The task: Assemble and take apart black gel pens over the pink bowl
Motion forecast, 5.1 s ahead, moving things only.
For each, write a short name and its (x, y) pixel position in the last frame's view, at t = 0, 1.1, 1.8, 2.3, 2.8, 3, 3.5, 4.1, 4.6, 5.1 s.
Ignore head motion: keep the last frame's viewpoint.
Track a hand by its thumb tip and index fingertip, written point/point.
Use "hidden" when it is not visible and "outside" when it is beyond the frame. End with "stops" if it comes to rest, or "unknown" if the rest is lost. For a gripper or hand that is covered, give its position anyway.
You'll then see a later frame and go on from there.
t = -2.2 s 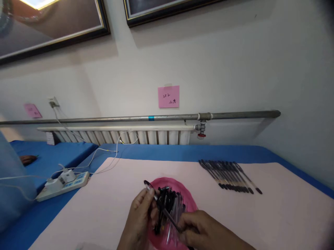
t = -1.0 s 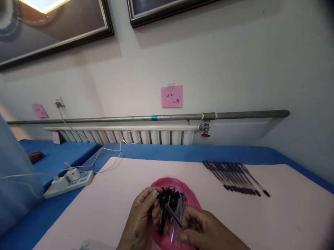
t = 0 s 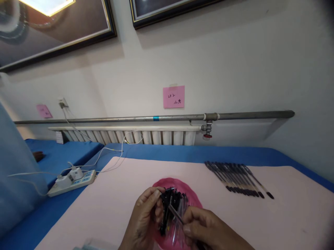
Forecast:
black gel pen: (178, 218) (180, 218) (180, 220) (195, 203) (194, 200) (193, 209) (192, 208) (193, 202) hidden hidden
black gel pen: (218, 177) (218, 177) (218, 177) (218, 177) (218, 177) (218, 177) (218, 177) (218, 177) (219, 175) (206, 179)
left hand: (160, 190)/(163, 192) (154, 184)/(154, 195) (153, 184)/(154, 190) (155, 187)/(155, 193) (189, 223)/(186, 229) (188, 216)/(189, 233) (188, 214)/(189, 233) (169, 202)/(165, 218) (176, 223)/(182, 218) (173, 202)/(173, 199)
right hand: (183, 223)/(185, 227) (191, 228)/(195, 232) (194, 235)/(193, 234) (196, 209)/(196, 210) (189, 208)/(192, 210) (190, 207)/(192, 210) (188, 209)/(191, 212) (191, 211)/(198, 213) (217, 187)/(213, 189) (215, 188)/(208, 185)

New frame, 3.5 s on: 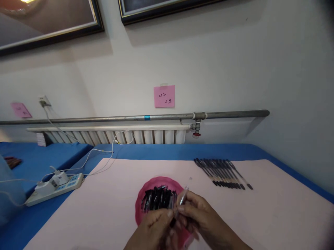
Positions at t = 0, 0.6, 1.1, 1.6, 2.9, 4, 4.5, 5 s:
black gel pen: (205, 173) (205, 173) (206, 171) (195, 175) (168, 216) (167, 215) (170, 216) (169, 217)
left hand: (176, 210)/(178, 229) (159, 200)/(155, 217) (166, 220)/(172, 214) (162, 200)/(163, 197) (155, 191)/(160, 192) (151, 188)/(156, 190) (151, 189)/(156, 191) (160, 196)/(163, 199)
right hand: (177, 205)/(179, 208) (180, 207)/(186, 208) (205, 182)/(201, 184) (202, 183)/(196, 181) (181, 232)/(182, 232) (172, 215)/(173, 218) (173, 222)/(176, 228) (174, 224)/(177, 230)

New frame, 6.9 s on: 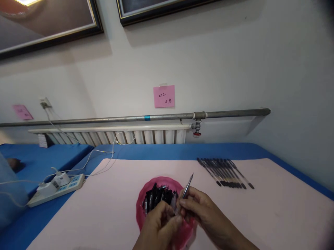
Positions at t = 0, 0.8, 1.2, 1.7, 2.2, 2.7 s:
black gel pen: (184, 195) (176, 217) (170, 224) (181, 210) hidden hidden
left hand: (180, 211)/(175, 223) (162, 195)/(166, 196) (152, 189)/(154, 200) (152, 190)/(150, 205) (159, 203)/(161, 200) (159, 219)/(163, 218)
right hand: (179, 199)/(180, 201) (181, 229)/(182, 227) (182, 240)/(183, 243) (181, 217)/(173, 203) (215, 179)/(209, 179) (219, 181)/(214, 182)

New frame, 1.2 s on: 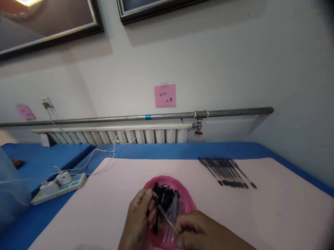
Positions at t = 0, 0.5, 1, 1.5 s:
black gel pen: (171, 224) (183, 210) hidden hidden
left hand: (153, 188)/(155, 199) (153, 189)/(151, 204) (161, 202)/(163, 199) (161, 218)/(165, 217)
right hand: (183, 239)/(184, 242) (182, 217)/(174, 202) (217, 179)/(211, 179) (221, 180)/(215, 182)

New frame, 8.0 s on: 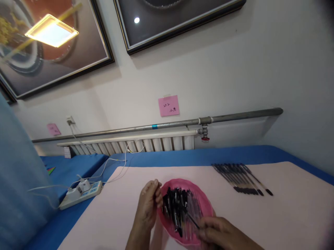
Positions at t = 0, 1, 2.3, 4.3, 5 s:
black gel pen: (194, 222) (196, 220) (213, 202) hidden hidden
left hand: (160, 180)/(160, 189) (190, 195)/(188, 203) (209, 213)/(216, 232) (151, 178)/(152, 181) (169, 188)/(167, 186)
right hand: (197, 223)/(205, 234) (196, 226)/(204, 234) (210, 204)/(211, 207) unknown

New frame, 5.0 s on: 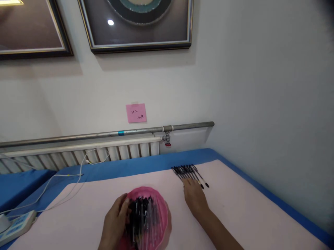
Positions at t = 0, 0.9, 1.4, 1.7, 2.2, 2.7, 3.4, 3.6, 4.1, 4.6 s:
black gel pen: (181, 178) (141, 216) (153, 209) (143, 219) (141, 219) (144, 220) (144, 223) (147, 219) (155, 211) (151, 215)
left hand: (130, 199)/(129, 196) (128, 192)/(128, 201) (134, 197)/(134, 203) (133, 196)/(138, 199) (130, 194)/(131, 201) (131, 193)/(129, 204) (132, 194)/(130, 205) (134, 194)/(131, 205) (116, 191)/(112, 206) (135, 196)/(131, 212)
right hand: (188, 186)/(181, 184) (153, 233)/(150, 238) (157, 218)/(157, 222) (154, 234)/(155, 237) (147, 228)/(147, 236) (147, 220)/(145, 230) (148, 220)/(145, 231) (150, 224)/(152, 226) (161, 215)/(161, 218) (154, 216)/(155, 215)

